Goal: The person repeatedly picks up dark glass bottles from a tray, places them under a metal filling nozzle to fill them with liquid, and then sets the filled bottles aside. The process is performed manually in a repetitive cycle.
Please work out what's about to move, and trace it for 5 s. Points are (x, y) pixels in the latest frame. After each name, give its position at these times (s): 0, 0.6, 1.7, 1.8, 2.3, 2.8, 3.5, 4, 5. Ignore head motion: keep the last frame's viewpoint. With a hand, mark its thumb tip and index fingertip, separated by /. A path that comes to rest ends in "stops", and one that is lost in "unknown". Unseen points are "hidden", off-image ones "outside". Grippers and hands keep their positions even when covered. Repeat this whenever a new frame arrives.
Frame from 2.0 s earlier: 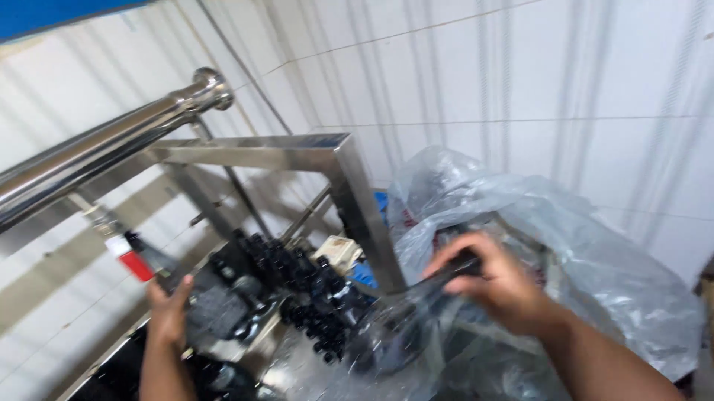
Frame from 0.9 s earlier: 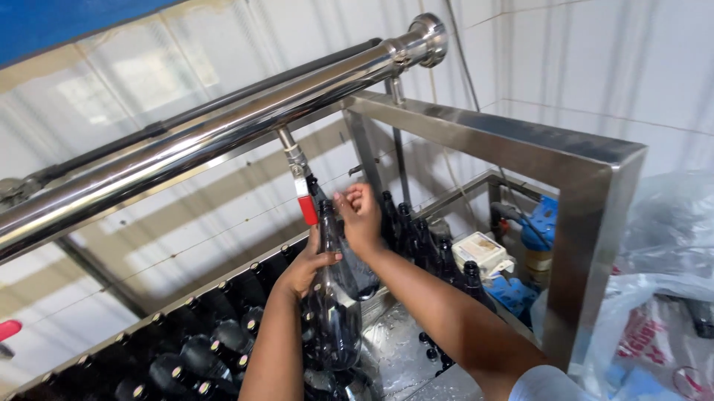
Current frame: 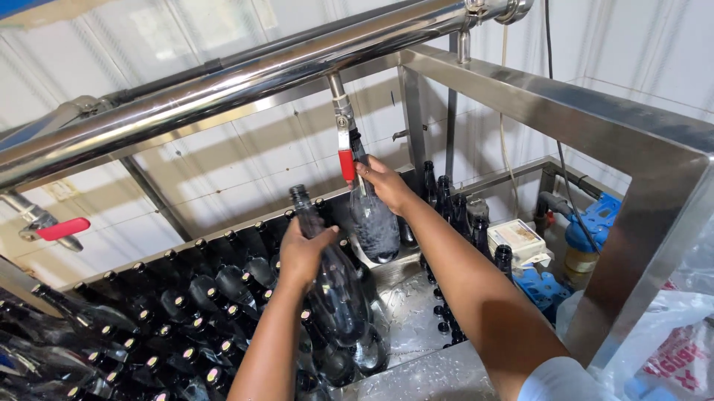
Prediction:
dark glass bottle: (373, 214) (372, 216) (369, 220) (369, 219) (368, 221) (368, 219) (395, 209) (390, 226) (499, 324)
dark glass bottle: (334, 278) (337, 265) (331, 269) (332, 268) (330, 266) (331, 247) (348, 226) (343, 225) (361, 224)
left hand: (339, 232)/(325, 225) (333, 234)/(310, 222) (353, 233)/(329, 213) (353, 232)/(327, 212) (352, 228)/(329, 206) (352, 214)/(330, 192) (363, 198)/(340, 179) (357, 199)/(336, 178) (371, 186)/(351, 188)
right hand: (364, 166)/(360, 156) (352, 190)/(359, 169) (350, 190)/(356, 173) (349, 190)/(356, 174) (346, 191)/(351, 171) (336, 189)/(340, 168) (367, 194)/(380, 165) (366, 206)/(384, 176) (476, 339)/(534, 321)

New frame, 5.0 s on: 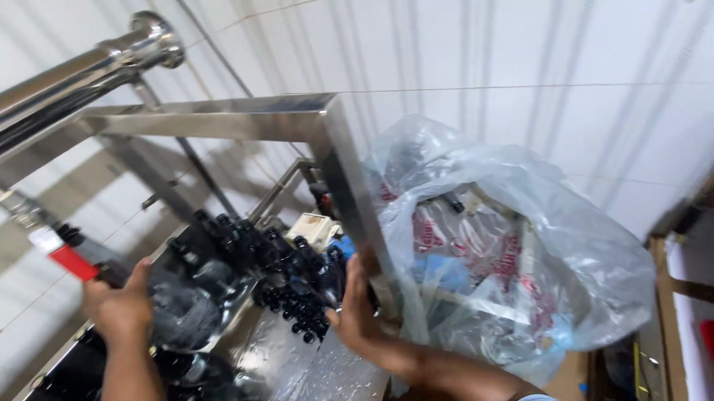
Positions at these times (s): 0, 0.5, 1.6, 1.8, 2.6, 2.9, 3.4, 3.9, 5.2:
dark glass bottle: (162, 303) (185, 315) (142, 305) (148, 312) (131, 291) (155, 303) (156, 297) (152, 309) (156, 312)
dark glass bottle: (448, 200) (452, 203) (531, 194) (520, 258) (208, 358) (191, 369) (209, 339) (272, 383) outside
left hand: (145, 259)/(121, 276) (178, 289)/(156, 293) (105, 259)/(72, 279) (114, 263)/(96, 280) (147, 283)/(117, 269) (133, 299)/(113, 282) (157, 324)/(122, 315) (264, 343)/(240, 357) outside
right hand: (329, 310)/(349, 263) (445, 204)/(447, 205) (533, 167)/(537, 163) (526, 194)/(500, 201) (123, 332)/(130, 300) (113, 274)/(114, 259) (72, 297)/(92, 280) (81, 302)/(89, 282) (69, 307)/(87, 284)

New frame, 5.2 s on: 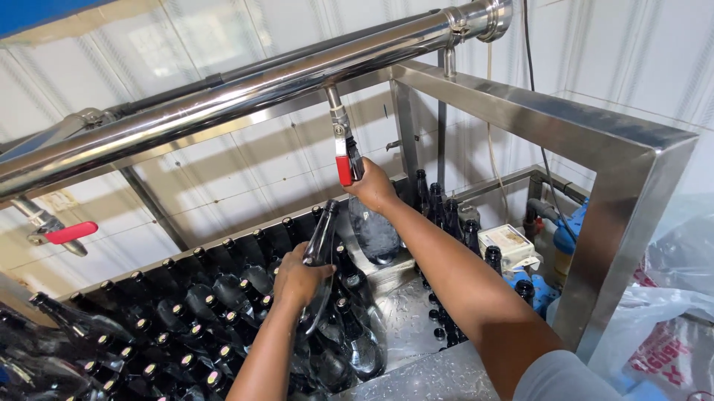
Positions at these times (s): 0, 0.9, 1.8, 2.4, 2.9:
dark glass bottle: (371, 221) (370, 221) (370, 221) (402, 222) (386, 218)
dark glass bottle: (317, 267) (322, 251) (323, 233) (349, 224) (334, 225)
left hand: (336, 269)/(311, 246) (338, 244)/(312, 227) (339, 228)/(313, 210) (361, 211)/(336, 198) (346, 216)/(321, 201)
right hand: (336, 184)/(350, 176) (342, 191)/(353, 179) (338, 185)/(350, 173) (377, 199)/(387, 178) (358, 197)/(369, 173)

